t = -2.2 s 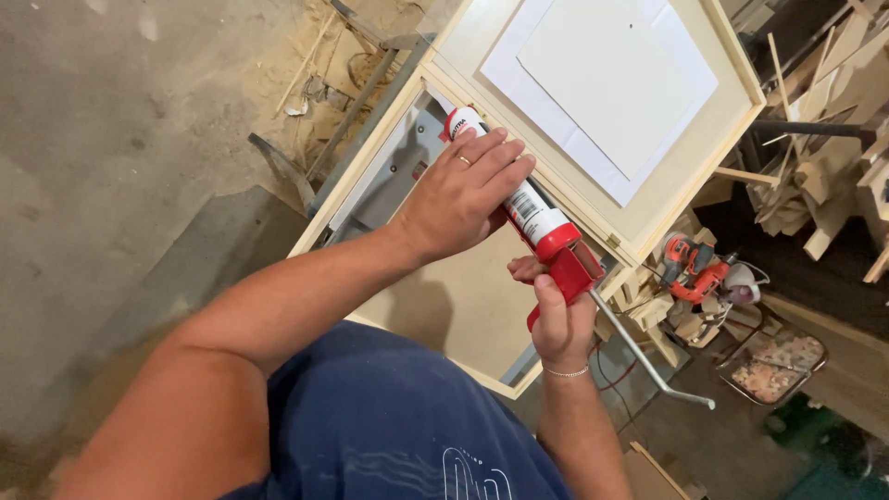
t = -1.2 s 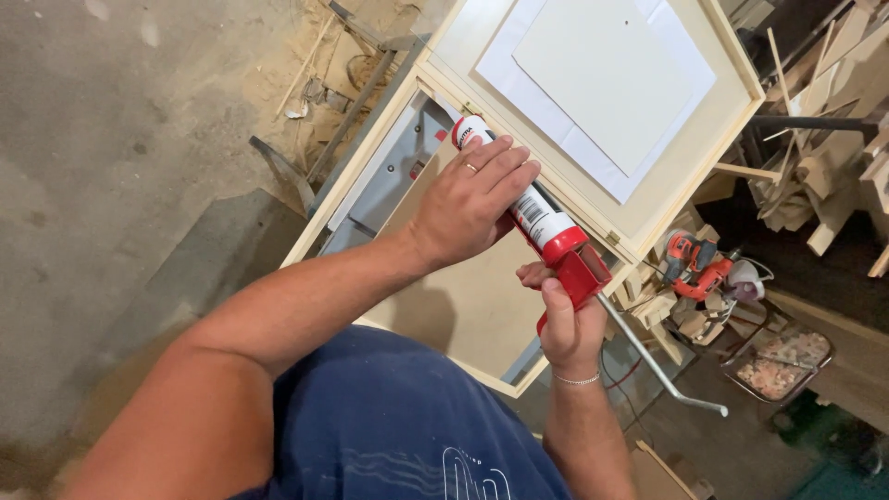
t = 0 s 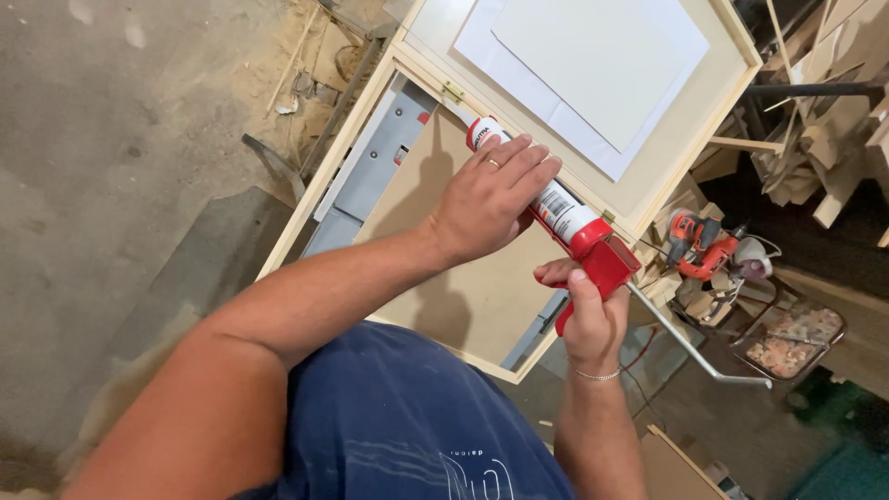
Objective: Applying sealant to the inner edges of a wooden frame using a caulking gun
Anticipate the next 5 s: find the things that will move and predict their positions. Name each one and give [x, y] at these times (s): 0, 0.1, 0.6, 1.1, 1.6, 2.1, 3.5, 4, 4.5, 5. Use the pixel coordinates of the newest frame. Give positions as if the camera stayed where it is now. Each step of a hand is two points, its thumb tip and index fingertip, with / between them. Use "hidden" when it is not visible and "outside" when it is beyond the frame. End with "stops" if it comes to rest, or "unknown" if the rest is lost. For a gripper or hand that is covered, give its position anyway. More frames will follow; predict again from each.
red caulking gun with sealant tube: [561, 214] [563, 215] [576, 223] [589, 233] [604, 240] [614, 250] [641, 276] [649, 285] [654, 290] [660, 297]
left hand: [531, 193]/[556, 161] [532, 194]/[558, 162] [544, 205]/[571, 174] [557, 214]/[586, 186] [572, 225]/[603, 197] [583, 238]/[609, 215] [608, 259]/[635, 242] [617, 268]/[644, 252] [624, 274]/[651, 259] [630, 279]/[657, 265]
right hand: [576, 271]/[552, 279] [579, 271]/[554, 280] [590, 279]/[566, 289] [604, 287]/[580, 298] [616, 294]/[593, 306] [626, 301]/[603, 314] [654, 324]/[632, 334] [661, 332]/[638, 341] [666, 337]/[643, 347] [670, 344]/[647, 352]

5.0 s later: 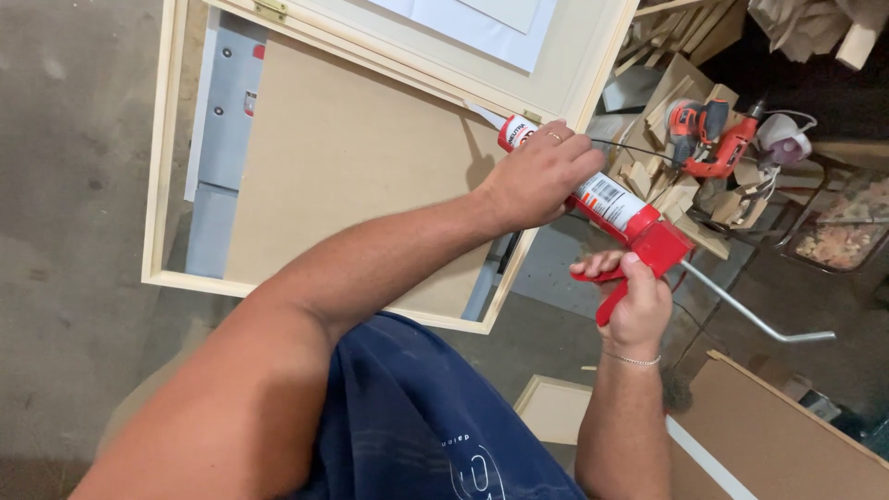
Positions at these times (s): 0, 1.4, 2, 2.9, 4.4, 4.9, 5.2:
red caulking gun with sealant tube: [610, 203] [634, 222] [645, 233] [654, 241] [681, 250] [683, 254] [665, 261]
left hand: [577, 191]/[597, 165] [600, 207]/[625, 184] [609, 218]/[640, 195] [620, 226]/[650, 204] [642, 235]/[677, 213] [644, 241]/[681, 217] [640, 244]/[667, 223]
right hand: [627, 255]/[605, 270] [651, 275]/[627, 289] [660, 285]/[635, 296] [669, 292]/[646, 304] [698, 301]/[672, 314] [697, 307]/[673, 320] [670, 314]/[644, 329]

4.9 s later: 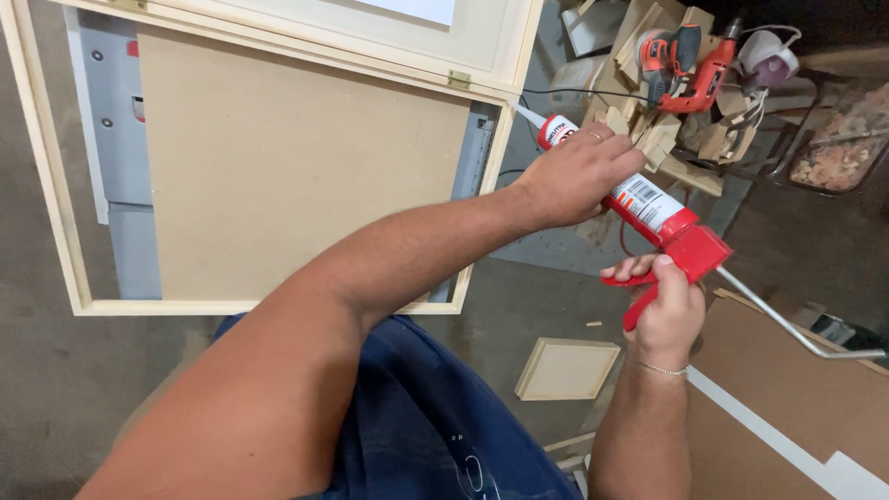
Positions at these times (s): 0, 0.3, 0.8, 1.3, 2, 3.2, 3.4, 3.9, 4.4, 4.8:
red caulking gun with sealant tube: [645, 203] [624, 214] [517, 239] [479, 241] [466, 254] [494, 271] [503, 271] [510, 247] [512, 245] [518, 253]
left hand: [606, 194]/[639, 163] [600, 198]/[622, 171] [529, 220]/[547, 198] [493, 218]/[508, 208] [479, 231]/[498, 218] [496, 252]/[517, 238] [506, 248]/[526, 235] [512, 222]/[529, 208] [514, 221]/[532, 205] [518, 232]/[539, 211]
right hand: [662, 258]/[639, 276] [632, 270]/[608, 290] [487, 299]/[489, 301] [440, 296]/[440, 289] [429, 301]/[430, 293] [465, 328]/[451, 329] [477, 326]/[464, 337] [476, 305]/[468, 304] [478, 304]/[469, 307] [492, 313]/[480, 318]

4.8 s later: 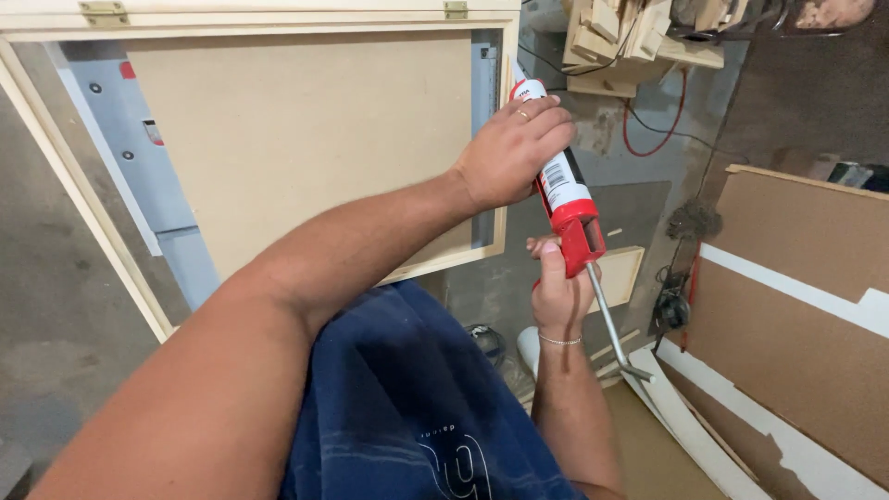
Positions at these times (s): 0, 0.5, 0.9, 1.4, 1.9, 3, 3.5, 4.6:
red caulking gun with sealant tube: [560, 181] [566, 186] [572, 195] [572, 206] [570, 217] [564, 248] [632, 351] outside
left hand: [552, 160]/[571, 133] [555, 169]/[573, 142] [559, 175]/[578, 149] [558, 191]/[577, 161] [556, 197]/[577, 172] [441, 238]/[448, 206] [429, 231]/[431, 205] outside
right hand: [549, 245]/[538, 253] [559, 249]/[546, 265] [565, 257]/[553, 275] [565, 268]/[551, 287] [563, 276]/[547, 293] [554, 308]/[536, 298] [603, 410]/[597, 387] outside

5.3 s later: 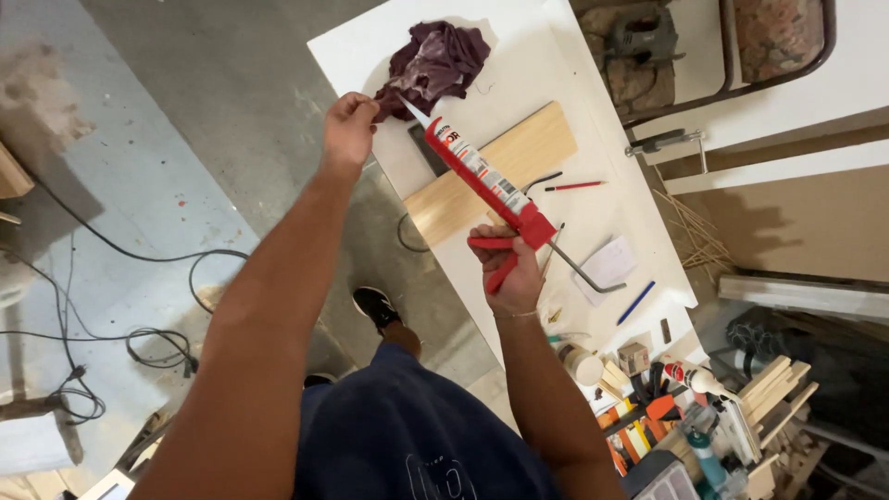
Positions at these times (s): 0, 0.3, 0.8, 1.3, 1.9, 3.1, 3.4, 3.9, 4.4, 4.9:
red caulking gun with sealant tube: [499, 192] [490, 192] [492, 201] [485, 213] [357, 291] [324, 309] [317, 304] [308, 305] stops
crumpled maroon rag: [436, 65] [439, 64] [438, 63] [431, 68] [392, 308] stops
left hand: [373, 105]/[376, 111] [386, 117]/[391, 121] [399, 105]/[401, 114] [384, 107]/[389, 113] [296, 314]/[317, 262] [286, 305]/[294, 296] [281, 308]/[288, 297] [277, 310]/[283, 298] stops
right hand: [517, 239]/[492, 232] [509, 237]/[487, 233] [509, 250]/[489, 244] [499, 265]/[480, 251] [400, 359]/[391, 332] [348, 325]/[346, 319] [347, 313]/[347, 310] [333, 319]/[336, 315] stops

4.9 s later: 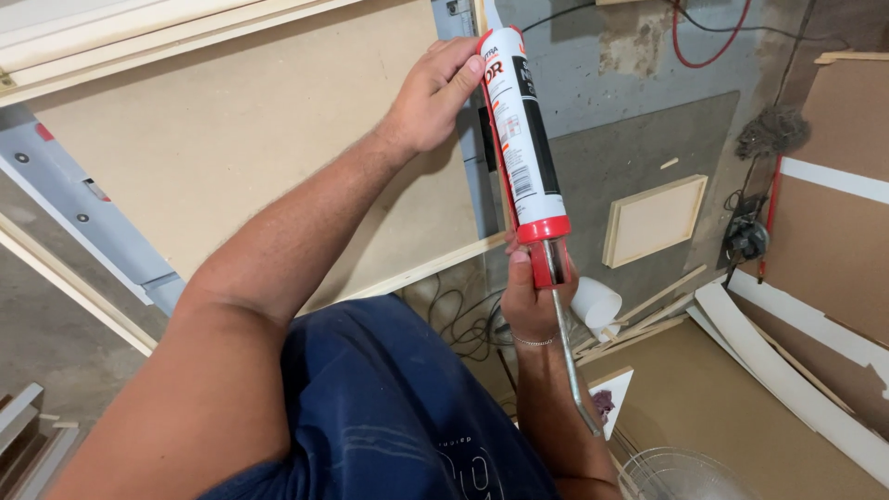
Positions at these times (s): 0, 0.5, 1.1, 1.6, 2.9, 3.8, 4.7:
red caulking gun with sealant tube: [526, 162] [530, 165] [533, 171] [533, 167] [538, 191] [540, 204] [544, 220]
left hand: [480, 65]/[497, 60] [484, 72]/[500, 62] [485, 77]/[504, 68] [483, 76]/[501, 66] [490, 99]/[500, 90] [493, 115]/[498, 106] [495, 137]/[501, 124]
right hand: [519, 252]/[509, 249] [521, 256]/[513, 254] [525, 260]/[515, 261] [522, 258]/[514, 257] [532, 273]/[523, 273] [533, 285]/[524, 287] [539, 297]/[531, 303]

